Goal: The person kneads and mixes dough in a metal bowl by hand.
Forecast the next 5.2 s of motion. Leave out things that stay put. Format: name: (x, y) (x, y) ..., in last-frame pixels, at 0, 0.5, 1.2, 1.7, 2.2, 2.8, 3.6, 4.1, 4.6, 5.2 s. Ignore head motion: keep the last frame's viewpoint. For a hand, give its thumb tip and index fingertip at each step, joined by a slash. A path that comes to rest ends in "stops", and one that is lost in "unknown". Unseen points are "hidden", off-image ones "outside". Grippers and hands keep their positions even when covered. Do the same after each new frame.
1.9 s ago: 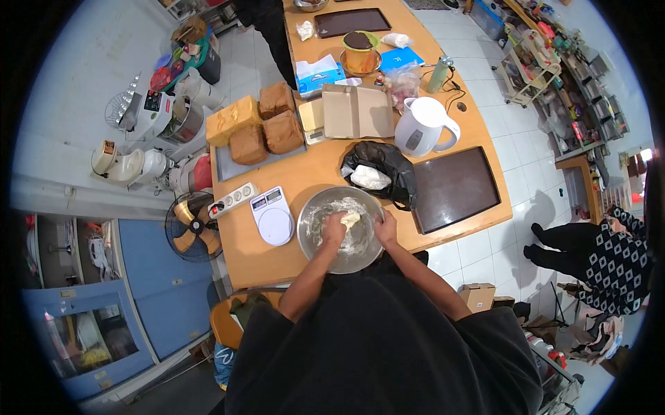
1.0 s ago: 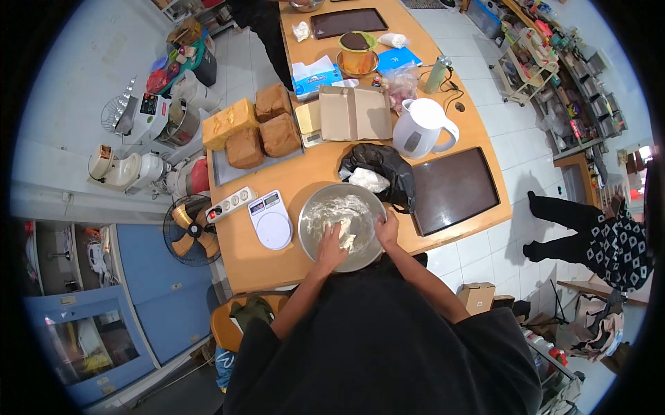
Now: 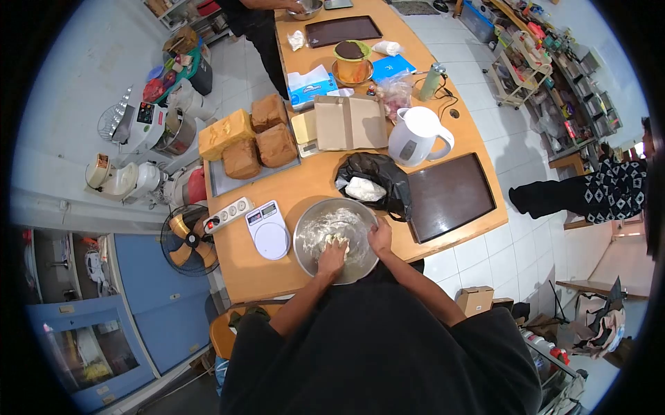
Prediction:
lump of pale dough: (336, 245) (339, 220) (328, 232) (336, 237) (326, 230) (331, 216) (339, 244) (335, 237) (331, 218) (339, 242)
left hand: (341, 254)/(345, 239) (353, 229)/(336, 209) (339, 247)/(324, 223) (345, 260)/(344, 233) (332, 251)/(333, 231) (338, 231)/(334, 210) (347, 258)/(343, 235) (345, 255)/(346, 233) (334, 232)/(331, 211) (339, 253)/(331, 230)

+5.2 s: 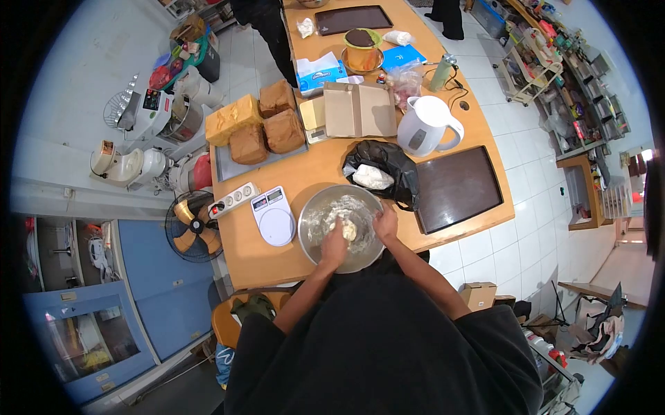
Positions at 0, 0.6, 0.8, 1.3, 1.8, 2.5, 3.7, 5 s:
lump of pale dough: (345, 229) (337, 226) (357, 240) (353, 236) (350, 207) (356, 240) (351, 208) (353, 218)
left hand: (344, 241)/(337, 217) (346, 240)/(337, 219) (360, 255)/(362, 236) (360, 241)/(359, 229) (359, 218)/(346, 198) (356, 246)/(359, 234) (348, 220)/(349, 199) (361, 226)/(356, 207)

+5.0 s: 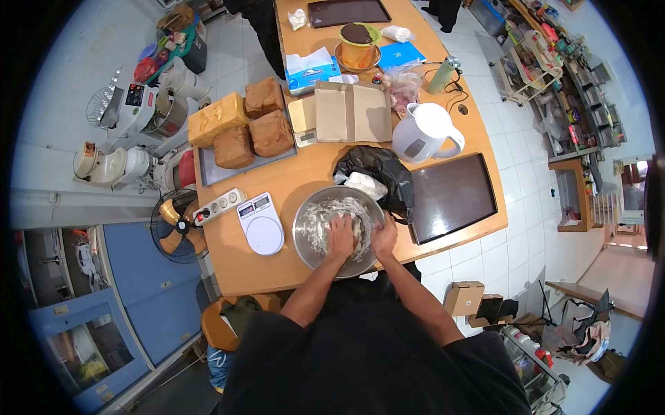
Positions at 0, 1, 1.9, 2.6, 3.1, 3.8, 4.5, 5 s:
lump of pale dough: (344, 228) (346, 258) (336, 213) (340, 257) (339, 247) (335, 215) (348, 240) (347, 234)
left hand: (353, 237)/(347, 217) (345, 264)/(350, 247) (342, 210)/(332, 199) (345, 270)/(348, 248) (346, 248)/(341, 239) (328, 206)/(322, 200) (351, 254)/(356, 232) (353, 239)/(351, 227)

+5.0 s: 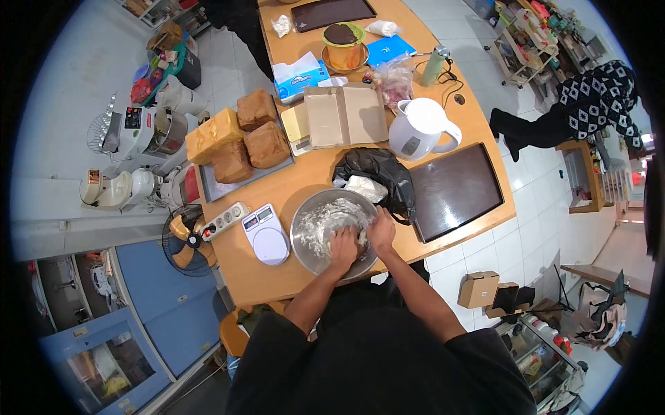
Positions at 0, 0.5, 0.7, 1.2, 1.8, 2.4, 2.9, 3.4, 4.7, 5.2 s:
lump of pale dough: (350, 239) (340, 218) (348, 219) (354, 236) (350, 241) (352, 243) (350, 224) (348, 240) (344, 246) (342, 233)
left hand: (356, 244)/(354, 231) (338, 211)/(326, 202) (358, 229)/(347, 209) (356, 245)/(356, 226) (354, 249)/(353, 234) (357, 249)/(353, 243) (353, 222)/(348, 220) (355, 264)/(355, 239) (348, 254)/(341, 235) (345, 228)/(343, 226)
right hand: (375, 219)/(377, 207) (376, 220)/(380, 207) (376, 219)/(380, 207) (373, 209)/(370, 195) (373, 211)/(370, 197) (371, 214)/(369, 202) (370, 215)/(368, 202) (373, 214)/(373, 202) (373, 226)/(371, 218) (374, 227)/(372, 219)

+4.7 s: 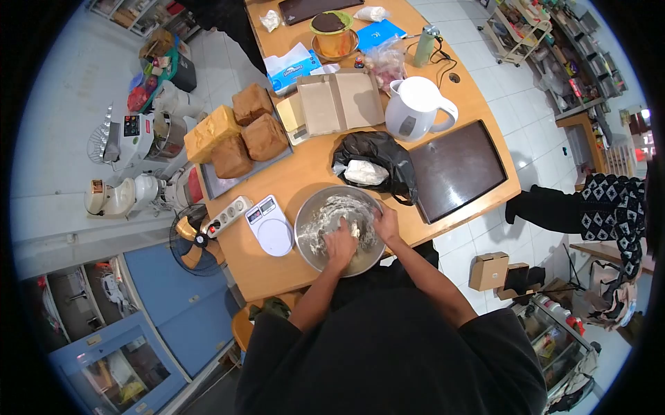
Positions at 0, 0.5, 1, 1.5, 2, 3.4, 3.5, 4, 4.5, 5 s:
lump of pale dough: (348, 231) (346, 219) (344, 214) (341, 238) (341, 224) (337, 223) (335, 230) (337, 245) (341, 218) (346, 235)
left hand: (352, 239)/(344, 221) (348, 214)/(346, 212) (349, 214)/(340, 199) (346, 248)/(344, 237) (340, 229)/(335, 215) (345, 229)/(331, 214) (345, 237)/(331, 223) (338, 254)/(334, 242) (355, 227)/(339, 208) (358, 243)/(342, 222)

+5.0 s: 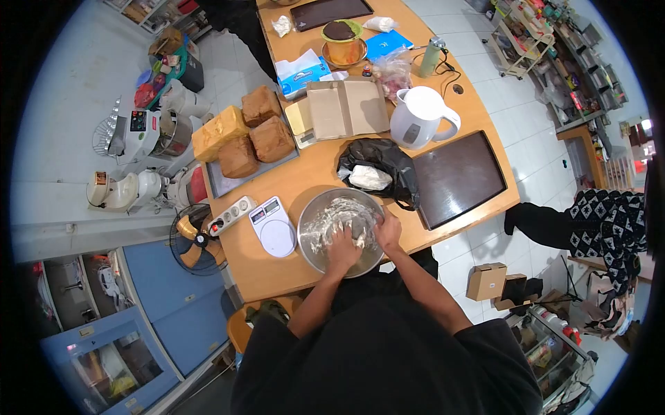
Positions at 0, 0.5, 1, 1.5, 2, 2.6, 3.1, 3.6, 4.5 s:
lump of pale dough: (348, 238) (346, 249) (352, 241) (348, 230) (349, 227) (349, 222) (353, 235) (351, 223) (349, 244)
left hand: (359, 246)/(345, 225) (348, 252)/(347, 238) (344, 247)/(345, 229) (349, 238)/(344, 223) (352, 239)/(345, 219) (359, 235)/(352, 211) (356, 246)/(351, 227) (366, 238)/(358, 217) (356, 251)/(350, 245)

